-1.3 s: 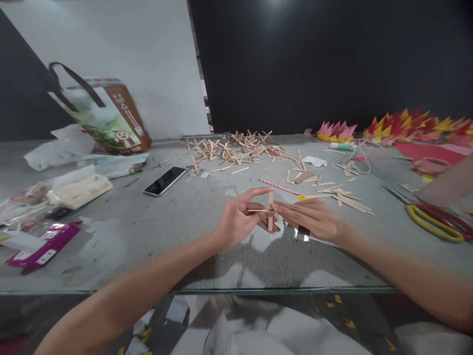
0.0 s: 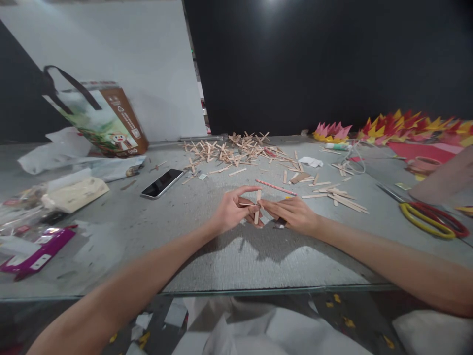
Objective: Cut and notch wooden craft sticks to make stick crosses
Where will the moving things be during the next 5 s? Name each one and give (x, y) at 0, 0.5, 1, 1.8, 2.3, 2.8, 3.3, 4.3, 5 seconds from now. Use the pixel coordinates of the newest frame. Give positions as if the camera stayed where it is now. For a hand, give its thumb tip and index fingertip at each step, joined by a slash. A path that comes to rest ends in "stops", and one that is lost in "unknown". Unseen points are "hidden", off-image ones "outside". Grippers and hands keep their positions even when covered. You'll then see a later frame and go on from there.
yellow and black utility knife: (282, 219) (283, 219) (283, 216) (285, 216) (285, 216) (283, 214) (290, 207) stops
right hand: (272, 216)/(261, 201) (273, 214)/(262, 201) (275, 209)/(263, 200) (276, 213)/(261, 199) (276, 213)/(262, 200) (275, 209)/(259, 200) (268, 205)/(267, 210) (268, 205)/(264, 209) (268, 206)/(263, 206)

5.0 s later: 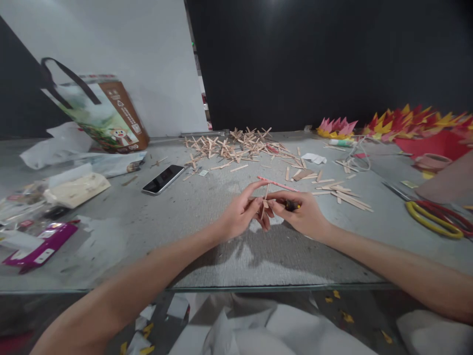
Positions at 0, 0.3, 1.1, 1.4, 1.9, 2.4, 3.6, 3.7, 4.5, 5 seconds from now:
wooden stick cross: (265, 202) (266, 202) (265, 203) (266, 203) (266, 202) (266, 202) (272, 205) (273, 205) (259, 195) (233, 190)
yellow and black utility knife: (292, 206) (293, 207) (293, 206) (293, 206) (294, 203) (295, 202) (296, 204) (296, 204) (305, 201) (302, 201)
wooden craft stick: hidden hidden hidden hidden hidden hidden hidden hidden (285, 196) (270, 204)
left hand: (267, 199)/(271, 184) (267, 201)/(271, 185) (267, 202)/(270, 186) (267, 201)/(270, 187) (267, 201)/(268, 184) (269, 202)/(271, 183) (272, 205)/(266, 206) (272, 204)/(268, 206) (251, 196)/(256, 199) (236, 186)/(240, 188)
right hand: (271, 203)/(265, 203) (270, 204)/(265, 204) (271, 204)/(265, 207) (270, 204)/(265, 207) (270, 202)/(265, 205) (270, 200)/(269, 206) (273, 201)/(280, 209) (273, 202)/(280, 209) (293, 193)/(292, 198) (275, 204)/(282, 207)

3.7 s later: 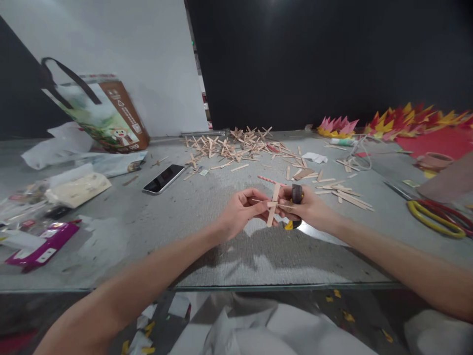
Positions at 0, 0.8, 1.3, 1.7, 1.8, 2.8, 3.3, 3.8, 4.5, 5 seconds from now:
wooden stick cross: (273, 204) (260, 194) (234, 189) (231, 185) stops
yellow and black utility knife: (296, 203) (305, 201) (303, 200) (293, 200) (294, 193) (281, 204) (287, 208) (286, 195) (271, 199) (271, 201)
wooden craft stick: hidden (286, 195) (271, 204) (268, 208) (262, 209) (261, 189) (258, 198) (263, 195) stops
left hand: (273, 204)/(269, 205) (251, 196)/(257, 199) (237, 185)/(241, 188) (271, 208)/(266, 220) (269, 203)/(265, 212) (267, 199)/(261, 187) (271, 203)/(270, 201) (267, 194)/(262, 205) (264, 195)/(261, 208) (265, 197)/(262, 209)
right hand: (274, 202)/(280, 209) (294, 192)/(292, 198) (276, 203)/(282, 206) (271, 202)/(277, 205) (273, 193)/(276, 187) (263, 209)/(267, 203) (285, 201)/(267, 192) (277, 202)/(277, 182) (273, 205)/(263, 201) (273, 205)/(266, 204)

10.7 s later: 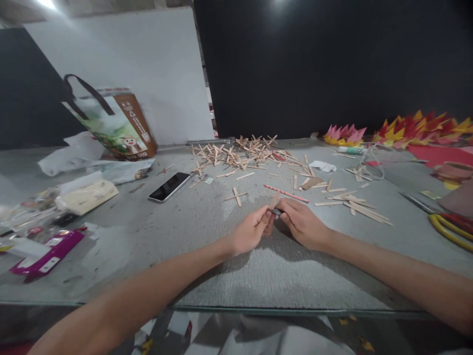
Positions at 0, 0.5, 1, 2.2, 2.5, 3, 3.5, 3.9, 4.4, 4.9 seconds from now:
yellow and black utility knife: (277, 212) (277, 212) (277, 211) (277, 212) (276, 211) (278, 212) (278, 213) (280, 213) (296, 210) (312, 199)
right hand: (281, 217)/(271, 216) (280, 217)/(272, 217) (281, 217)/(272, 217) (280, 217)/(274, 218) (280, 217)/(275, 219) (280, 218)/(275, 220) (280, 217)/(277, 219) (282, 218)/(276, 218) (275, 211)/(279, 217) (291, 193)/(293, 202)

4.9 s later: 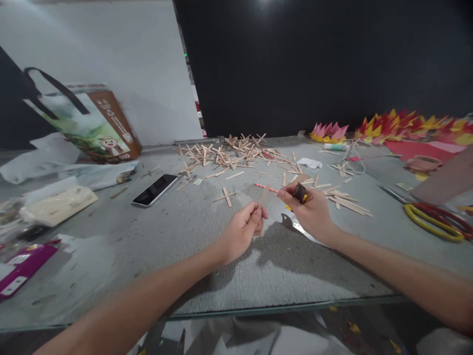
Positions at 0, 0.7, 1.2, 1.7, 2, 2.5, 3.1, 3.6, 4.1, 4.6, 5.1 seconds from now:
wooden stick cross: (226, 196) (226, 196) (228, 196) (239, 188) (253, 206) (256, 213) (258, 213) (256, 204) (258, 205) (258, 206) (263, 213)
yellow and black utility knife: (299, 197) (295, 199) (290, 202) (291, 202) (296, 203) (295, 207) (295, 208) (300, 204) (300, 204) (299, 207) (292, 211)
wooden craft stick: (263, 201) (271, 208) (263, 207) (264, 196) (269, 189) (265, 199) (266, 196) (273, 198) (271, 204) (268, 205) (262, 210)
left hand: (264, 208)/(265, 221) (267, 215)/(272, 225) (230, 195)/(231, 193) (230, 191)/(231, 195) (241, 209)/(248, 212) (246, 216)/(251, 220) (247, 218)/(255, 219) (243, 210)/(254, 209) (246, 212)/(257, 208) (248, 210)/(254, 210) (257, 214)/(259, 216)
right hand: (279, 192)/(281, 200) (273, 198)/(275, 202) (272, 202)/(274, 205) (274, 201)/(275, 205) (276, 194)/(280, 202) (275, 201)/(279, 209) (276, 200)/(278, 209) (283, 198)/(281, 206) (283, 200)/(280, 207) (279, 201)/(277, 208) (272, 207)/(270, 218)

